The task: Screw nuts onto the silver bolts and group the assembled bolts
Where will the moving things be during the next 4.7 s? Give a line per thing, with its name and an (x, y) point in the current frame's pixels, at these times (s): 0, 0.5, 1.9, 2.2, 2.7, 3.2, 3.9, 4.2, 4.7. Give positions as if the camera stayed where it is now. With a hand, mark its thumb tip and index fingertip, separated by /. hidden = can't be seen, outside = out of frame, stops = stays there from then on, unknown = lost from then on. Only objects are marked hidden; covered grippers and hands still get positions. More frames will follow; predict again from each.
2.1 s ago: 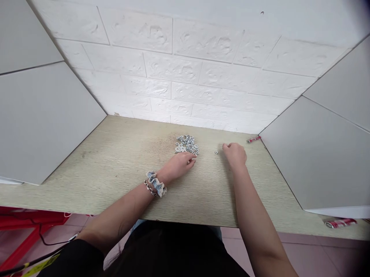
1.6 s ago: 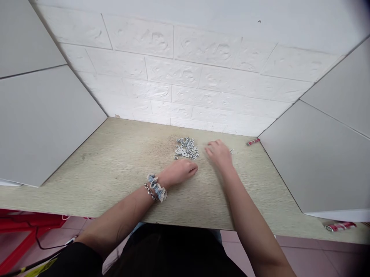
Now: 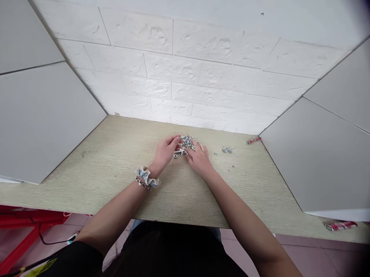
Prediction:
silver bolt: (180, 140) (182, 142) (188, 149) (188, 149) (188, 149) (188, 150) stops
left hand: (180, 138)/(183, 138) (182, 141)/(186, 142) (190, 149)/(192, 151) (189, 149)/(192, 147) (191, 150)/(192, 150) (190, 150)/(190, 149) (190, 153)/(191, 149) (190, 153)/(192, 150) (189, 155)/(193, 156)
right hand: (187, 155)/(185, 150) (186, 156)/(186, 156) (193, 149)/(189, 146) (194, 149)/(189, 146) (197, 150)/(192, 145) (195, 156)/(197, 157) (190, 154)/(192, 154) (192, 154)/(194, 155) (190, 152)/(189, 149)

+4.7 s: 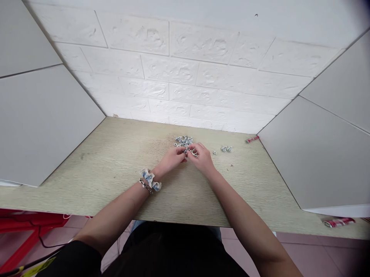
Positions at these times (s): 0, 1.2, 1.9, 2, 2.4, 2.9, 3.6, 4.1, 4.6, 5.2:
right hand: (188, 152)/(187, 149) (189, 155)/(186, 153) (189, 154)/(187, 155) (189, 153)/(191, 158) (188, 155)/(184, 150) (189, 154)/(189, 153) (188, 156)/(187, 153) (189, 151)/(192, 159) (188, 152)/(192, 162) (187, 155)/(189, 157)

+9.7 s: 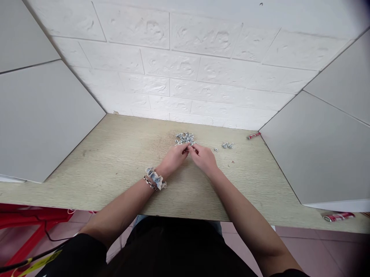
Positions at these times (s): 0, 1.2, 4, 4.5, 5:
silver bolt: (189, 145) (189, 146) (215, 147) stops
left hand: (188, 151)/(192, 146) (188, 151)/(194, 146) (182, 144)/(185, 140) (182, 146)/(186, 142) (183, 147)/(185, 144)

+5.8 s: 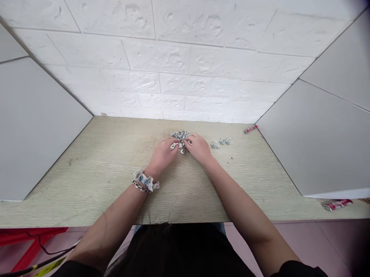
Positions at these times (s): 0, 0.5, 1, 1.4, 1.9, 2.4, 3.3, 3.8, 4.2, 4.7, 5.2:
silver bolt: (180, 144) (179, 140) (171, 134) (174, 136) (175, 137) (177, 141) (182, 146) (183, 146) (182, 146) (185, 146) (182, 142)
flat silver washer: (183, 151) (183, 151) (183, 152) (183, 154) (183, 155) (184, 155) (183, 143) (184, 143) (183, 144) hidden hidden
left hand: (178, 145)/(181, 142) (180, 143)/(182, 143) (174, 136)/(175, 138) (175, 138)/(176, 138) (177, 139)/(178, 140) (179, 143)/(180, 143) (185, 146)/(185, 150) (185, 146)/(185, 152) (185, 147)/(185, 152) (187, 148)/(186, 141) (184, 143)/(186, 144)
right hand: (185, 140)/(185, 143) (181, 141)/(180, 140) (172, 157)/(172, 156) (183, 151)/(184, 152) (185, 153)/(184, 157) (186, 155)/(184, 155) (185, 141)/(183, 142) (185, 141)/(183, 143) (185, 142)/(183, 143) (184, 143)/(182, 144) (182, 146)/(181, 144)

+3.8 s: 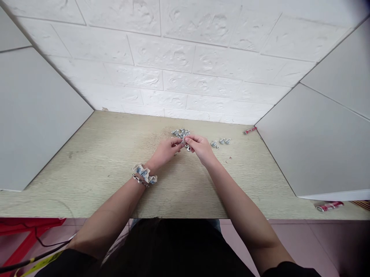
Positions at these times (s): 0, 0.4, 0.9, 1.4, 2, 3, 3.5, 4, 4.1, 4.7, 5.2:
silver bolt: (183, 143) (182, 143) (185, 144) (183, 140) (169, 131) (179, 143) (181, 145) hidden hidden hidden hidden
small silver nut: (174, 153) (174, 153) (174, 153) (174, 153) (176, 153) (180, 143) (182, 145) hidden hidden hidden hidden
left hand: (185, 144)/(185, 149) (185, 145)/(185, 149) (187, 146)/(186, 139) (185, 140)/(186, 142) (172, 132)/(174, 132) (181, 146)/(183, 147) (183, 147)/(184, 149) (187, 151)/(185, 156) (188, 153)/(186, 157) (182, 148)/(186, 151) (179, 144)/(178, 149)
right hand: (185, 139)/(183, 140) (185, 139)/(183, 141) (185, 140)/(182, 142) (183, 143)/(182, 141) (176, 155)/(175, 155) (182, 145)/(177, 142) (182, 147)/(181, 146) (185, 140)/(188, 146) (187, 138)/(186, 142) (180, 142)/(182, 129) (175, 145)/(176, 135)

